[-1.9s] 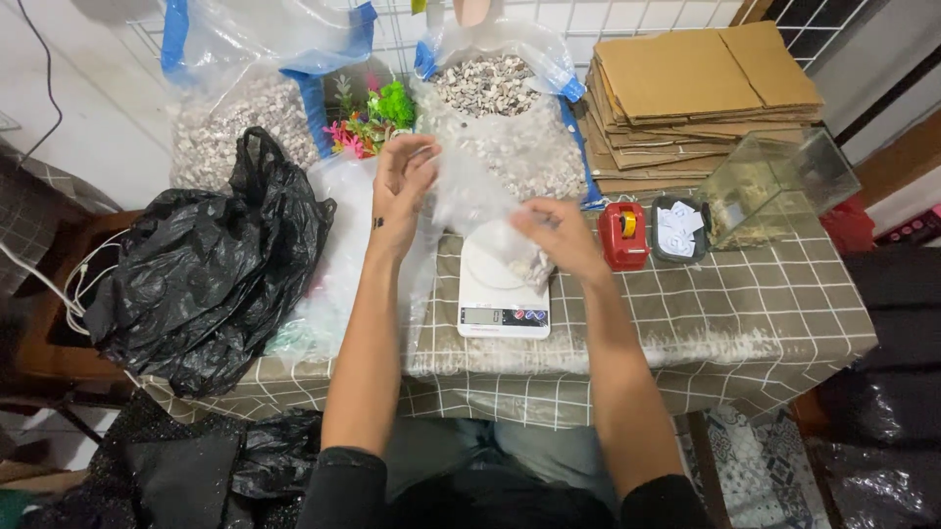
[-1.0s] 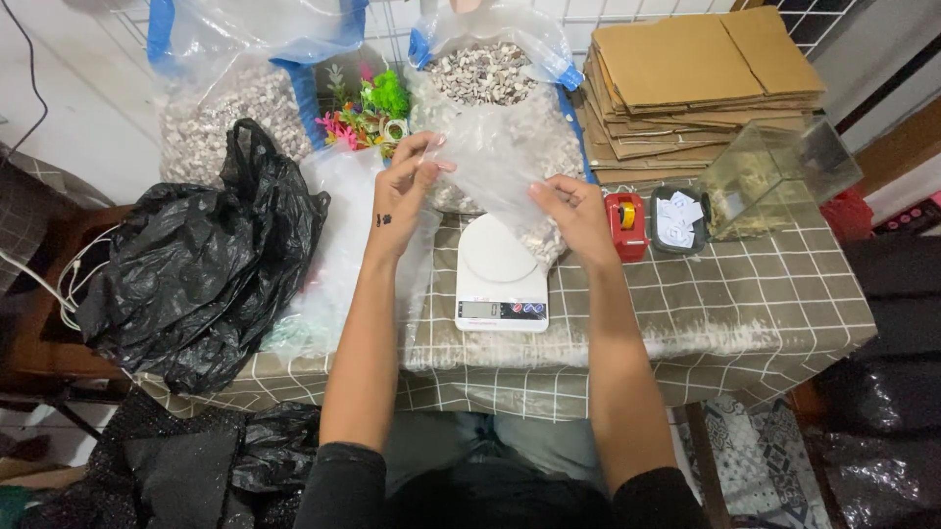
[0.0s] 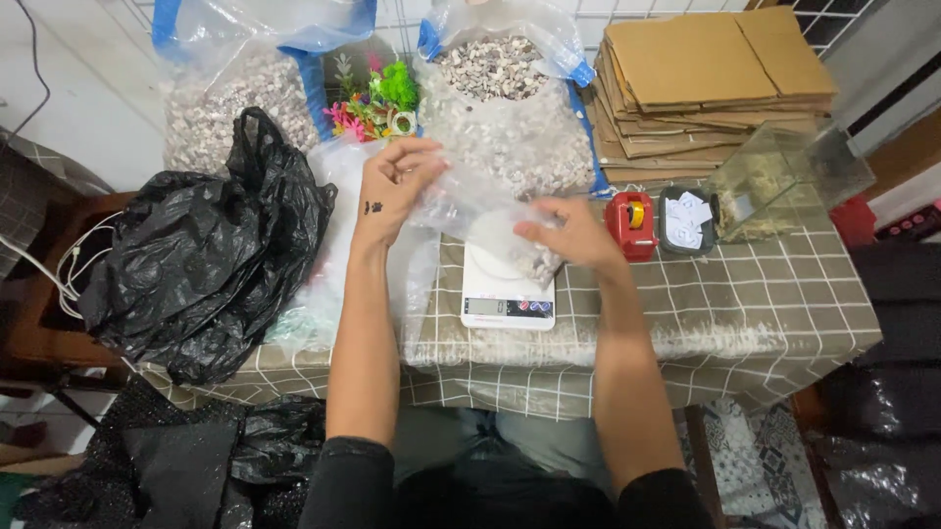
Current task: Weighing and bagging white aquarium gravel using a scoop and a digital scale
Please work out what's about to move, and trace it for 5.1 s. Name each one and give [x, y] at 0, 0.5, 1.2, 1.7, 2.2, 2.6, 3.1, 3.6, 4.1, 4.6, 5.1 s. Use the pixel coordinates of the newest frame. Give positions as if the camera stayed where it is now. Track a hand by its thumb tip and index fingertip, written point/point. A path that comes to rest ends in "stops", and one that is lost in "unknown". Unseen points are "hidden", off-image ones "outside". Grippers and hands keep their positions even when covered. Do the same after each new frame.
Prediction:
small clear plastic bag of white gravel: [497, 223] [530, 171] [503, 206] [537, 178] [500, 163] [505, 171] [523, 196] [514, 182] [515, 223] [513, 232] [505, 240]
left hand: [444, 165]/[437, 143] [438, 154]/[457, 124] [475, 167]/[477, 150] [508, 210]/[532, 169] [492, 178]/[491, 182] [500, 178]/[457, 130] [515, 194]/[520, 181] [503, 185]/[488, 179] [509, 197]/[502, 208] [504, 210]/[498, 213] [478, 219]/[483, 211]
right hand: [516, 228]/[524, 219] [538, 173]/[542, 158] [523, 187]/[526, 174] [543, 178]/[548, 175] [537, 169]/[528, 157] [531, 174]/[540, 150] [531, 181]/[538, 180] [558, 162]/[533, 151] [529, 208]/[530, 189] [514, 213]/[519, 214] [517, 201]/[522, 204]

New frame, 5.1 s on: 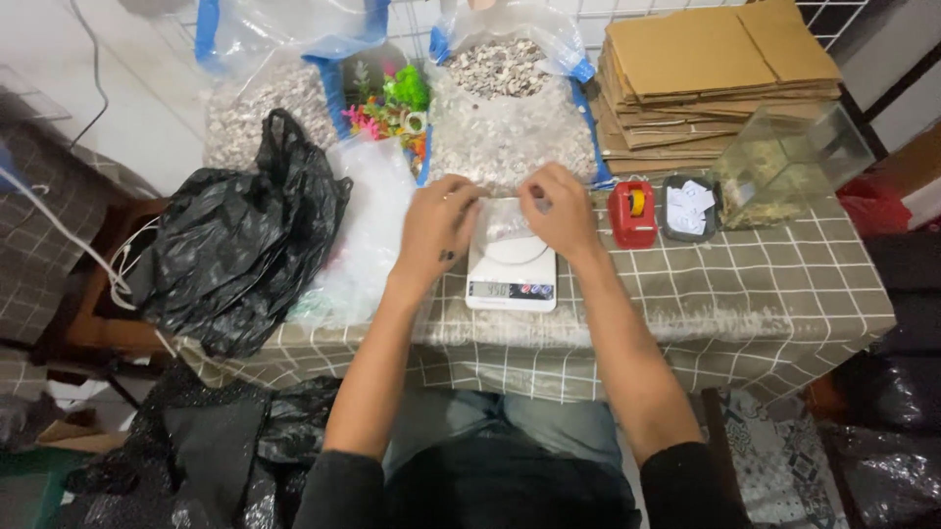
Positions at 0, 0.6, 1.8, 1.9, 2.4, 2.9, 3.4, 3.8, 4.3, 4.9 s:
small clear plastic bag of white gravel: [504, 220] [504, 229] [504, 229] [504, 229] [504, 229] [504, 229] [504, 229] [504, 229] [504, 229] [534, 237]
small black plastic bag: hidden hidden [501, 227] [478, 231] [513, 235] [483, 244] [524, 254] [498, 260] [469, 212] [449, 226]
left hand: [481, 204]/[486, 197] [275, 259]/[243, 237] [448, 219]/[456, 203] [412, 213]/[413, 189] [530, 266]/[515, 220] [427, 214]/[431, 198] [505, 263]/[496, 230] [456, 209]/[467, 204] [416, 215]/[415, 197] [409, 212]/[407, 196]
right hand: [520, 189]/[525, 192] [335, 263]/[332, 266] [510, 262]/[528, 235] [493, 281]/[479, 253] [548, 227]/[562, 201] [542, 264]/[540, 215] [556, 211]/[571, 177] [508, 265]/[515, 225] [551, 194]/[552, 174] [535, 244]/[553, 213]

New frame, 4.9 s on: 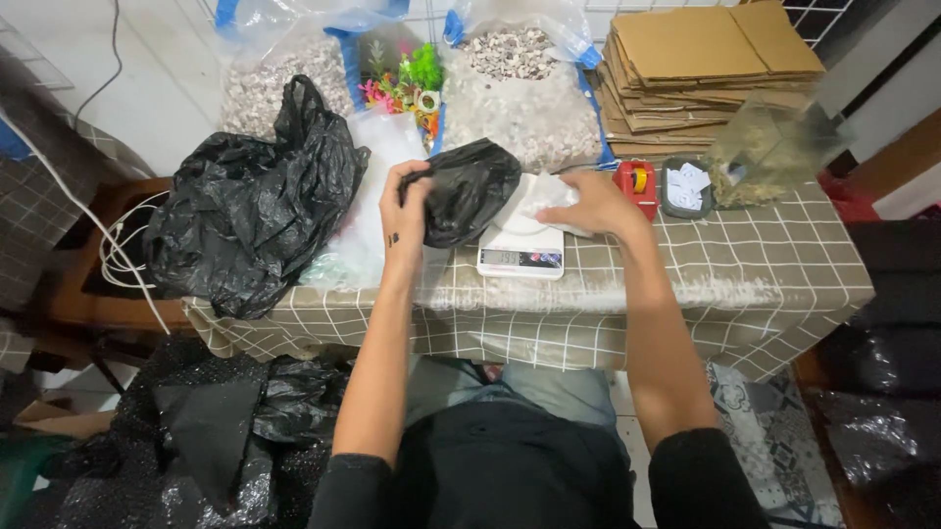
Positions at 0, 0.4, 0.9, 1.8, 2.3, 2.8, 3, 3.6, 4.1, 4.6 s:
small clear plastic bag of white gravel: [550, 200] [614, 144] [534, 200] [534, 205] [528, 198] hidden hidden hidden hidden hidden
small black plastic bag: [465, 193] [514, 197] [518, 220] [541, 214] [554, 187] [530, 164] [526, 158] [516, 175] [532, 176] [531, 208]
left hand: [427, 177]/[425, 162] [484, 191]/[499, 161] [480, 186]/[506, 166] [508, 201]/[515, 196] [513, 202]/[523, 192] [446, 79]/[453, 65] [488, 145]/[418, 91] [476, 145]/[473, 152] [465, 152]/[464, 135] [562, 169]/[558, 119]
right hand: [544, 216]/[560, 189] [577, 165]/[609, 136] [515, 226]/[512, 193] [591, 161]/[619, 136] [634, 169]/[637, 123] [554, 187]/[553, 174] [569, 168]/[575, 148] [605, 166]/[601, 139] [561, 193]/[567, 183] [543, 194]/[540, 182]

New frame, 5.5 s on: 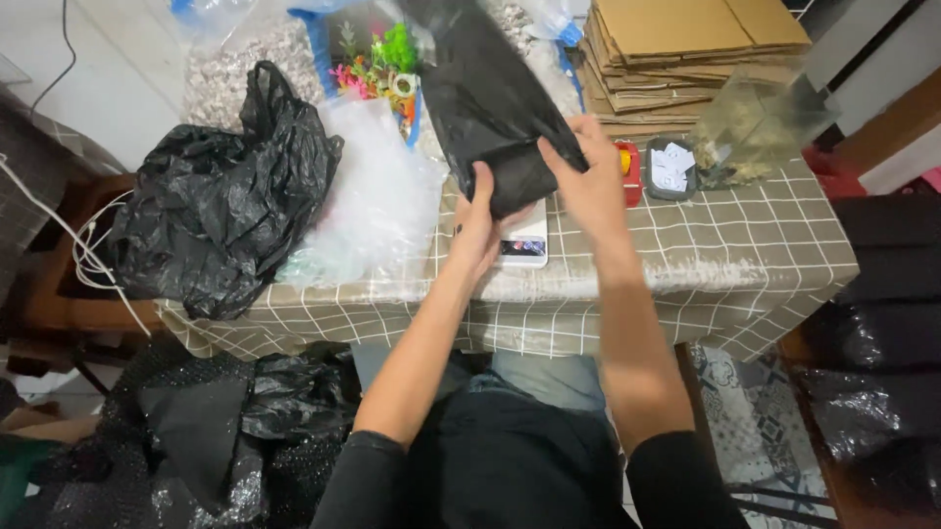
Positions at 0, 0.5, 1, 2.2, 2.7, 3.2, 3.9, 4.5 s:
small black plastic bag: [493, 121] [466, 124] [490, 115] [514, 115] [513, 153] [486, 173] [524, 161] [517, 167]
left hand: [479, 154]/[487, 158] [469, 146]/[458, 146] [481, 148]/[470, 156] [501, 163]/[502, 144] [506, 160]/[500, 146] [498, 132]/[482, 106] [484, 165]/[489, 162] [510, 213]/[515, 191]
right hand: [535, 138]/[540, 146] [536, 154]/[557, 126] [523, 164]/[534, 129] [525, 161]/[538, 131] [512, 184]/[519, 161] [496, 213]/[495, 180] [555, 150]/[549, 150] [538, 162]/[535, 166]

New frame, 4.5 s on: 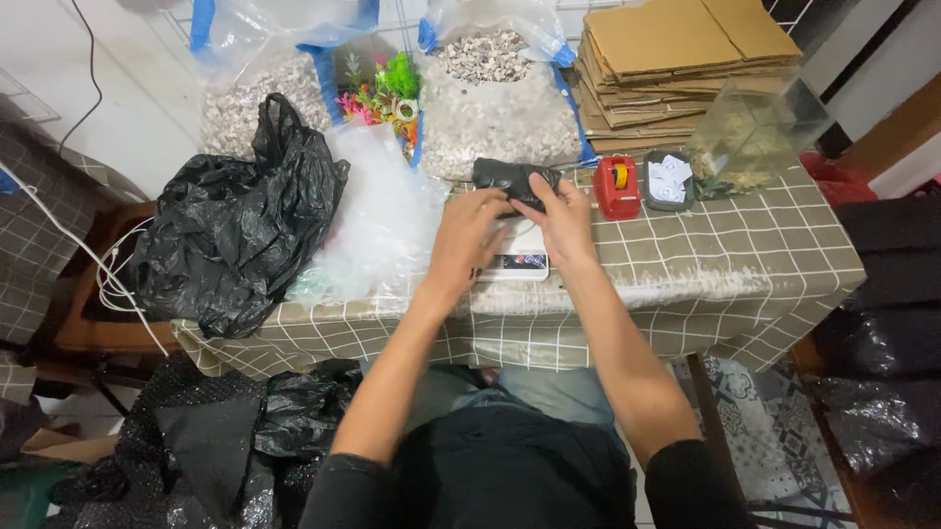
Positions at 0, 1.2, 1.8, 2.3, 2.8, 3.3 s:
small black plastic bag: [515, 182] [512, 208] [517, 185] [513, 198] [516, 199] [508, 198]
left hand: [508, 226]/[513, 205] [496, 176]/[513, 171] [496, 189]/[504, 185] [499, 172]/[505, 166] [525, 205]/[506, 194] [498, 197]/[476, 193]
right hand: [535, 176]/[533, 180] [534, 188]/[543, 174] [534, 184]/[542, 170] [522, 205]/[533, 177] [528, 189]/[537, 181] [512, 195]/[519, 183]

